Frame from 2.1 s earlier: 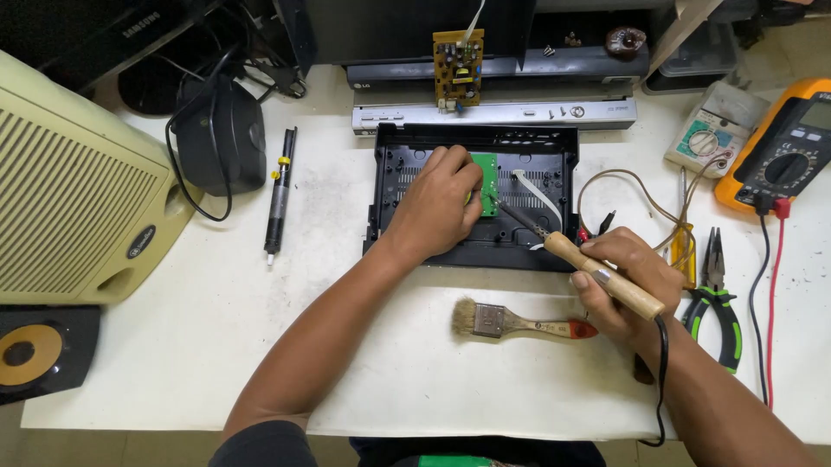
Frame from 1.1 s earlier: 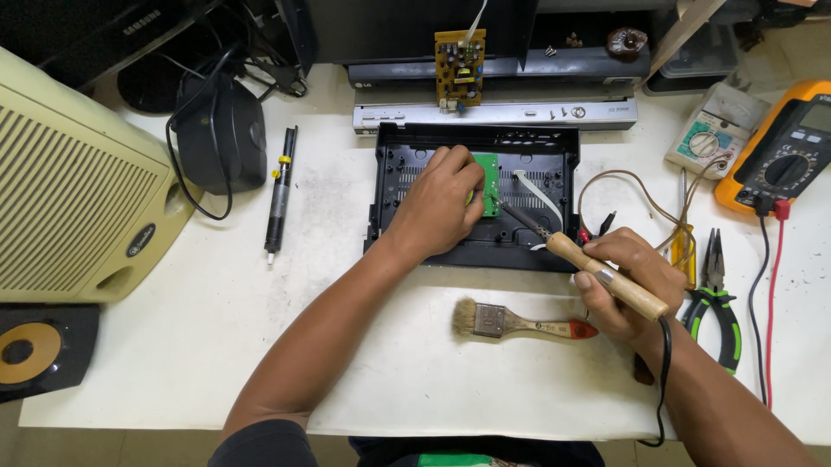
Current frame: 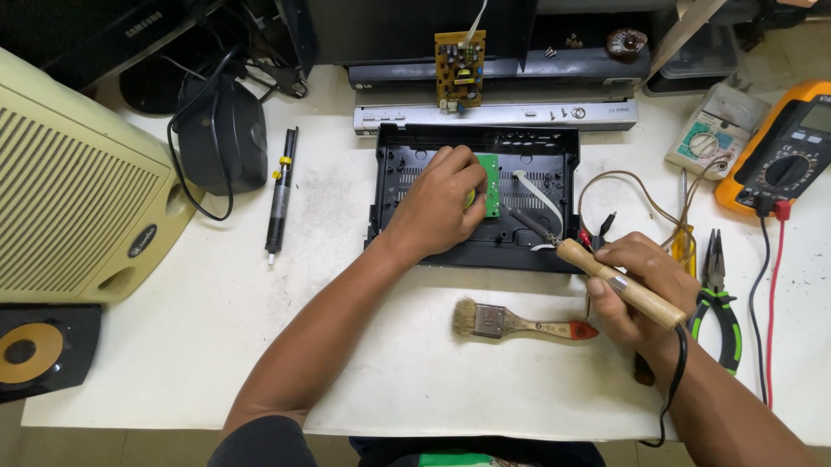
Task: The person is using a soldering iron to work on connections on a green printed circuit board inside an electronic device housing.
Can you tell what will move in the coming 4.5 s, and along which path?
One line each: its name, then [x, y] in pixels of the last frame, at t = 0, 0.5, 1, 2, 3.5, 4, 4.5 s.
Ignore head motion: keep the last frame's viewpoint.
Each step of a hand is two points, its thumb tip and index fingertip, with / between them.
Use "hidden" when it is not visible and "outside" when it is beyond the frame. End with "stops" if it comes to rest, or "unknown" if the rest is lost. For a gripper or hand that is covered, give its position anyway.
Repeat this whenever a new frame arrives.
left hand: [480, 193]/[479, 193] [475, 200]/[473, 201] [472, 203]/[470, 204] [473, 206]/[472, 206] stops

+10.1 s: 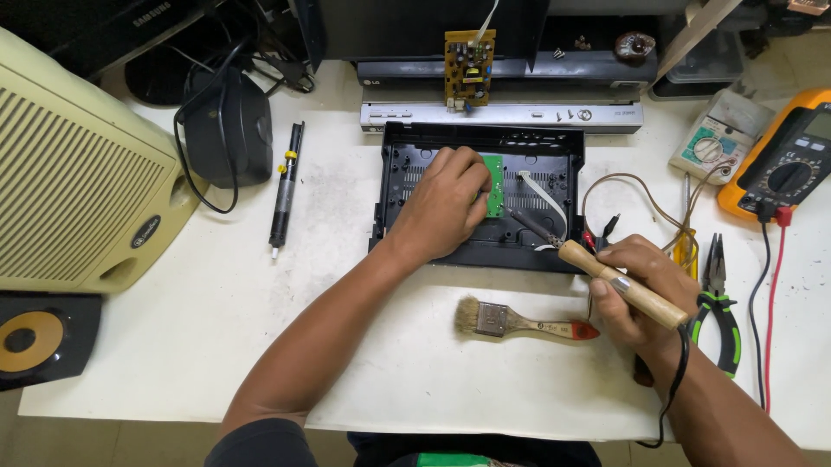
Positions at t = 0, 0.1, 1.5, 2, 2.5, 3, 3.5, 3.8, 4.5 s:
solder wire with blue spool: hidden hidden [442, 174] [435, 178] [429, 181] [434, 186] [436, 164] [481, 154] hidden
left hand: [485, 192]/[485, 190] [494, 193]/[490, 188] [465, 174]/[461, 176] [452, 139]/[447, 147] [424, 123]/[430, 126] [437, 128]/[440, 140] [462, 148]/[460, 155] [464, 172]/[469, 169] [468, 195]/[476, 197]

